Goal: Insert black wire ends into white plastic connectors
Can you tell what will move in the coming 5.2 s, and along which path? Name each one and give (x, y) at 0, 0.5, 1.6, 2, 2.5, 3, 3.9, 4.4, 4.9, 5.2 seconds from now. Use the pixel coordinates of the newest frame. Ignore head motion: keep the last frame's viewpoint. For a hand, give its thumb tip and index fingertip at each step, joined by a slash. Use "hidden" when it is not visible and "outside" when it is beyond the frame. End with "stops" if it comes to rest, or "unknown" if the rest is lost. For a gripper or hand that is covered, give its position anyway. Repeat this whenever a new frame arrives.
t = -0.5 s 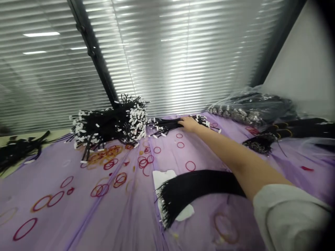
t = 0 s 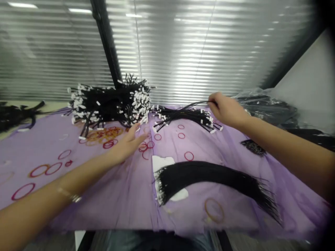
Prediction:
black wire harness with white connectors: (183, 108) (208, 126) (195, 148) (197, 149) (204, 157) (193, 159) (196, 159) stops
left hand: (147, 133)/(141, 122) (170, 147)/(173, 150) (166, 153)/(169, 152) (168, 157)/(172, 154) (164, 165)/(166, 165) (165, 176)/(168, 175) (166, 177)/(169, 177) stops
right hand: (208, 105)/(206, 102) (233, 125)/(231, 122) (173, 176)/(174, 179) (175, 172)/(173, 174) (174, 168)/(175, 173) (176, 174)/(176, 181) (176, 176)/(177, 182) stops

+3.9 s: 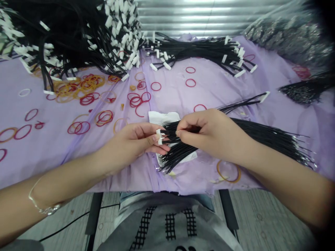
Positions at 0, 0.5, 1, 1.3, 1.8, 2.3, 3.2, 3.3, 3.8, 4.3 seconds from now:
black wire harness with white connectors: (219, 109) (222, 109) (222, 110) (220, 111) (215, 111) (216, 111) (218, 113) (218, 113) (216, 115) (215, 116)
left hand: (166, 138)/(172, 137) (168, 138)/(173, 137) (167, 138)/(172, 139) (167, 138)/(171, 138) (167, 137)/(171, 136) (168, 138)/(172, 138) (169, 140)/(172, 140) (169, 140)/(172, 140) (168, 141)/(172, 143) (171, 145)/(174, 146)
right hand: (182, 135)/(183, 143) (182, 134)/(182, 142) (182, 134)/(184, 141) (182, 135)/(184, 143) (181, 137)/(180, 144) (183, 136)/(184, 143) (181, 137)/(183, 146) (181, 137)/(184, 147) (179, 138)/(181, 146) (171, 140)/(178, 147)

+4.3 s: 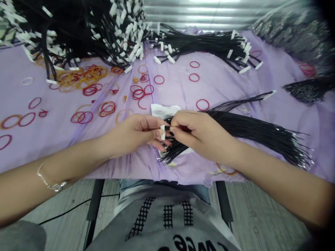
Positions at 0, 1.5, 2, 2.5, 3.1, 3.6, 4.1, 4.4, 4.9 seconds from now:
black wire harness with white connectors: (218, 108) (222, 106) (223, 106) (224, 107) (225, 109) (224, 109) (222, 108) (223, 105) (227, 105)
left hand: (172, 136)/(176, 137) (167, 128)/(165, 124) (169, 129)/(165, 125) (169, 130)/(166, 125) (168, 130)/(166, 124) (170, 131)/(166, 126) (168, 130)/(165, 125) (169, 132)/(165, 126) (169, 126)/(166, 121)
right hand: (173, 131)/(179, 138) (182, 131)/(181, 135) (183, 129)/(184, 137) (181, 130)/(181, 136) (181, 130)/(178, 134) (178, 131)/(176, 135) (176, 129)/(176, 134) (174, 130)/(174, 137) (174, 123)/(173, 126)

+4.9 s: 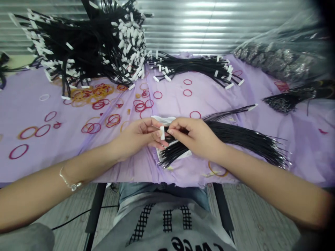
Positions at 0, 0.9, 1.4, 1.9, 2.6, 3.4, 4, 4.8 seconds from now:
black wire harness with white connectors: (210, 117) (201, 114) (202, 116) (206, 117) (207, 118) (207, 119) (209, 119) (211, 119)
left hand: (167, 134)/(164, 130) (158, 122)/(158, 118) (160, 125)/(163, 122) (164, 130)/(165, 127) (166, 132)/(165, 128) (161, 127)/(162, 123) (162, 128)/(163, 125) (161, 130)/(164, 126)
right hand: (171, 132)/(170, 135) (176, 140)/(174, 142) (177, 135)/(174, 138) (176, 132)/(176, 136) (172, 132)/(172, 136) (175, 138)/(175, 139) (176, 134)/(179, 139) (179, 136)/(178, 139)

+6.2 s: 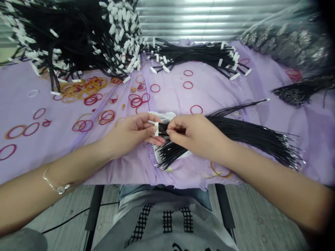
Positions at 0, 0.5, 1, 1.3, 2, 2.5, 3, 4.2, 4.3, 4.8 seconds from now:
black wire harness with white connectors: (211, 115) (210, 116) (208, 116) (210, 117) (208, 104) (208, 110) (205, 111) (196, 110) stops
left hand: (159, 130)/(163, 125) (157, 129)/(161, 126) (157, 130)/(159, 127) (157, 131)/(160, 128) (148, 92)/(162, 111) (157, 112)/(157, 110) (158, 114)/(159, 116) stops
right hand: (172, 133)/(172, 139) (164, 134)/(165, 141) (162, 133)/(164, 141) (161, 132)/(162, 139) (190, 108)/(193, 108) (184, 121)/(183, 121) (176, 129)/(175, 132) (183, 127)/(182, 131) (177, 128)/(176, 131) (176, 135)/(175, 138)

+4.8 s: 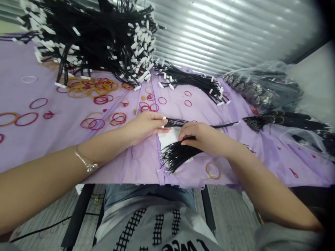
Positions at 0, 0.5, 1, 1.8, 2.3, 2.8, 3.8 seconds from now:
black wire harness with white connectors: (203, 125) (209, 124) (209, 126) (212, 128) stops
left hand: (170, 123)/(171, 124) (172, 124)/(175, 124) (172, 123)/(174, 118) (172, 126)/(173, 122) (174, 127)/(174, 123) (174, 128)/(174, 123) (176, 130)/(175, 127)
right hand: (183, 142)/(182, 145) (184, 136)/(180, 138) (185, 129)/(186, 134) (188, 129)/(186, 133) (188, 130)/(187, 134) (189, 129)/(186, 133) (183, 131)/(180, 135)

